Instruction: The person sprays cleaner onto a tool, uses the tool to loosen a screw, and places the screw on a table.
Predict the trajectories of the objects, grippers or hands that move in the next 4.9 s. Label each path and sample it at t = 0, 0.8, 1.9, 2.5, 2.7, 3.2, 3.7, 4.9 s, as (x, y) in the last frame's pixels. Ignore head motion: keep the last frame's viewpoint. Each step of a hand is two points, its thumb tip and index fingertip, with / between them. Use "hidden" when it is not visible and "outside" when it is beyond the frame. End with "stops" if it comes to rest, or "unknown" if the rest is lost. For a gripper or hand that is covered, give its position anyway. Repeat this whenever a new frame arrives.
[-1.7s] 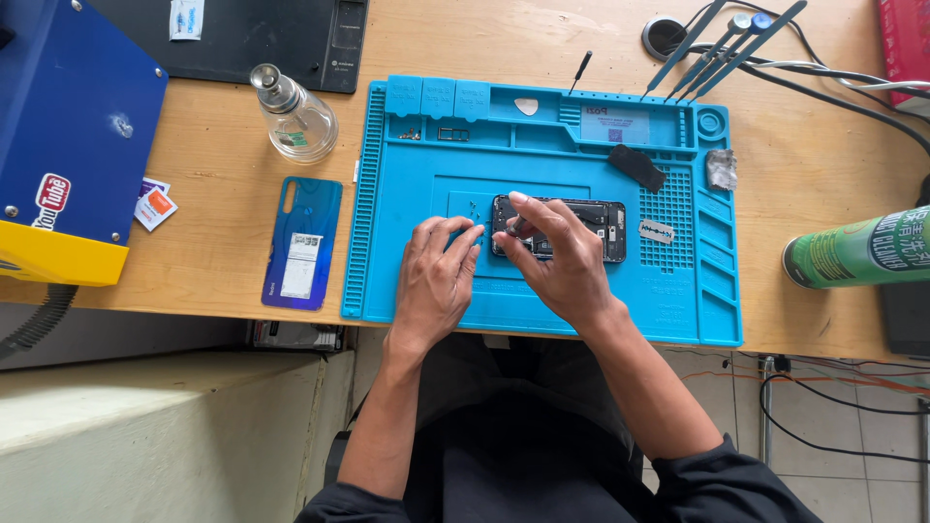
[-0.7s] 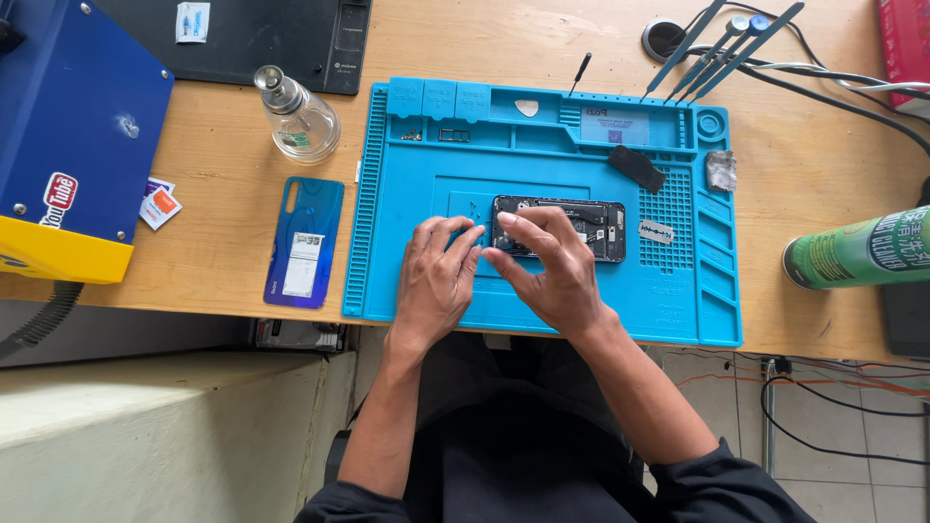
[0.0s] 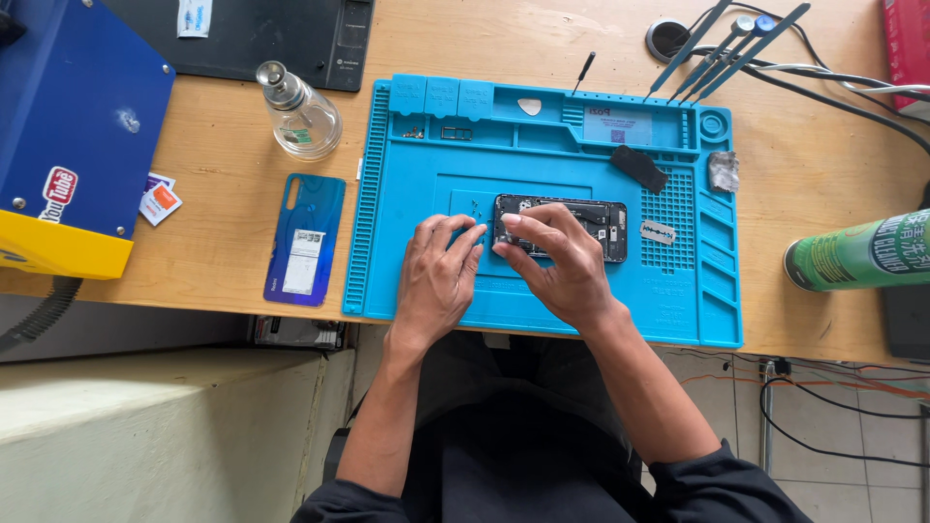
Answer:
right hand: (505, 246)/(508, 215) (502, 238)/(503, 198) (501, 239)/(501, 202) (491, 243)/(497, 207) (495, 242)/(507, 206) (500, 236)/(516, 199) (498, 241)/(498, 198) (502, 244)/(509, 197)

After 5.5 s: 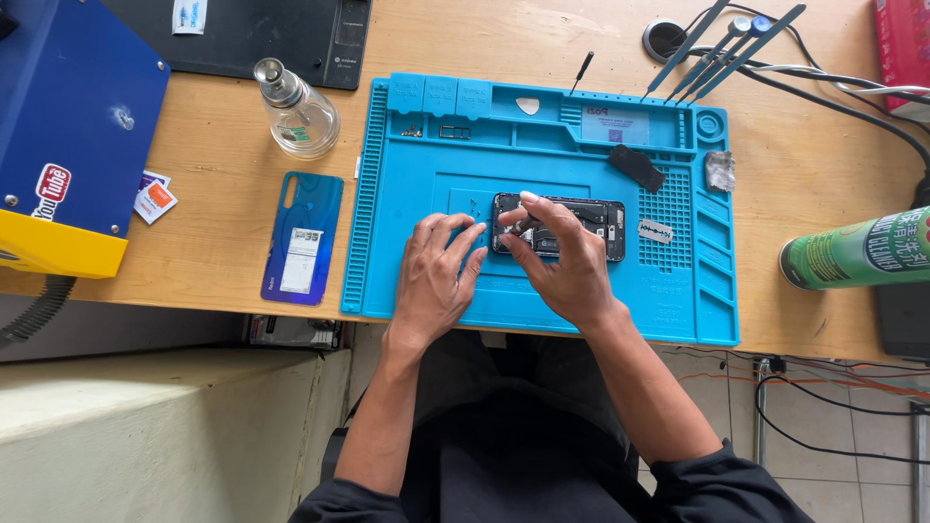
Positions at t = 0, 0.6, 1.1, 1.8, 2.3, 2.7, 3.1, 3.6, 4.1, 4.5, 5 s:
dark precision screwdriver: (520, 222) (516, 222) (519, 221) (538, 224) (566, 224) (630, 242) (647, 240) (648, 240) (617, 224) (571, 190) (562, 195)
left hand: (482, 246)/(485, 228) (481, 246)/(485, 228) (480, 246)/(485, 228) (494, 260)/(492, 236) (487, 253)/(489, 254) (480, 249)/(480, 246) (475, 232)/(475, 229) (474, 228)/(473, 217) (513, 277)/(505, 238) stops
right hand: (509, 237)/(524, 193) (509, 238)/(519, 193) (511, 241)/(522, 195) (518, 243)/(564, 190) (545, 235)/(627, 182) (608, 249)/(686, 205) (629, 239)/(704, 202) (630, 236)/(710, 203) (595, 228)/(675, 186) (552, 204)/(594, 151) (542, 210)/(577, 160)

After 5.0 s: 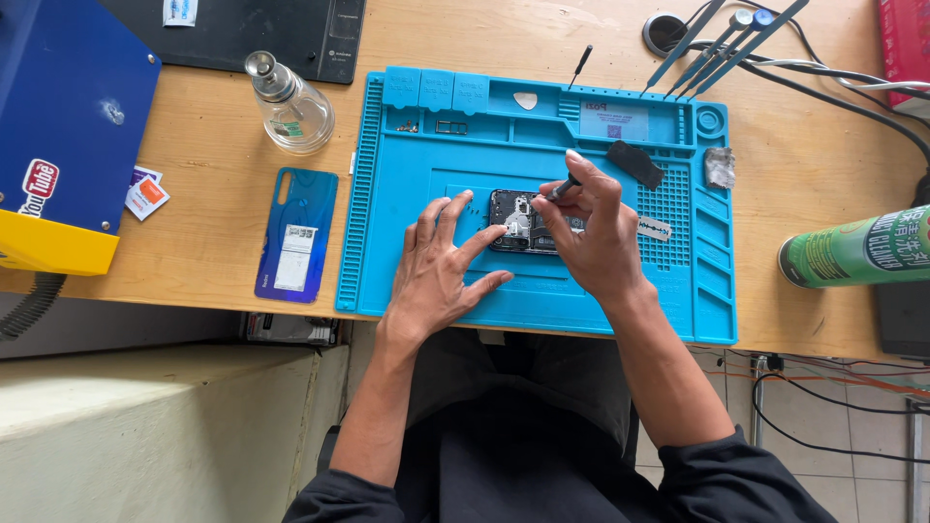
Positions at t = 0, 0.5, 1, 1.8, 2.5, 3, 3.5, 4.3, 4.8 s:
right hand: (539, 206)/(575, 155) (532, 208)/(547, 160) (539, 202)/(554, 148) (538, 194)/(566, 142) stops

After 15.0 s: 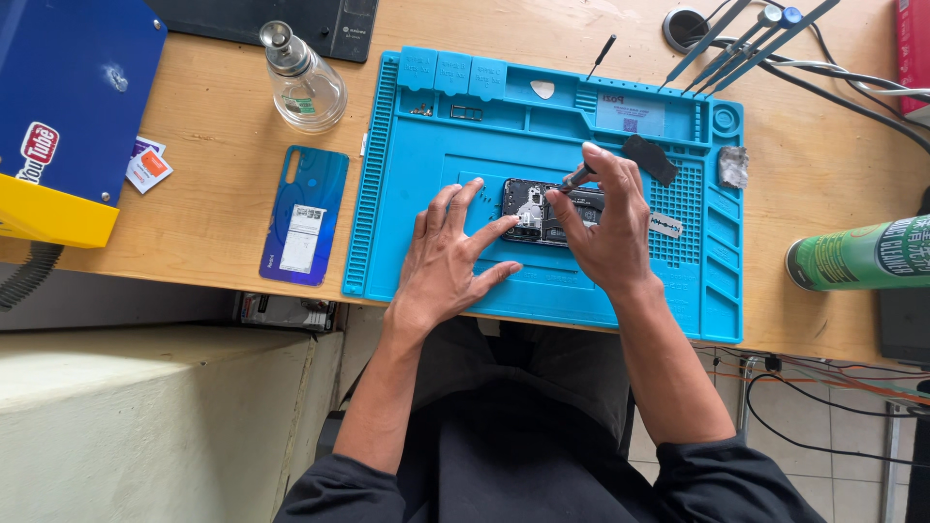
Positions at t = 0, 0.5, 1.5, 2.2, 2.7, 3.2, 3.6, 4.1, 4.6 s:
right hand: (554, 194)/(586, 145) (557, 197)/(595, 137) (567, 192)/(603, 139) (557, 195)/(591, 146) (558, 194)/(596, 145) stops

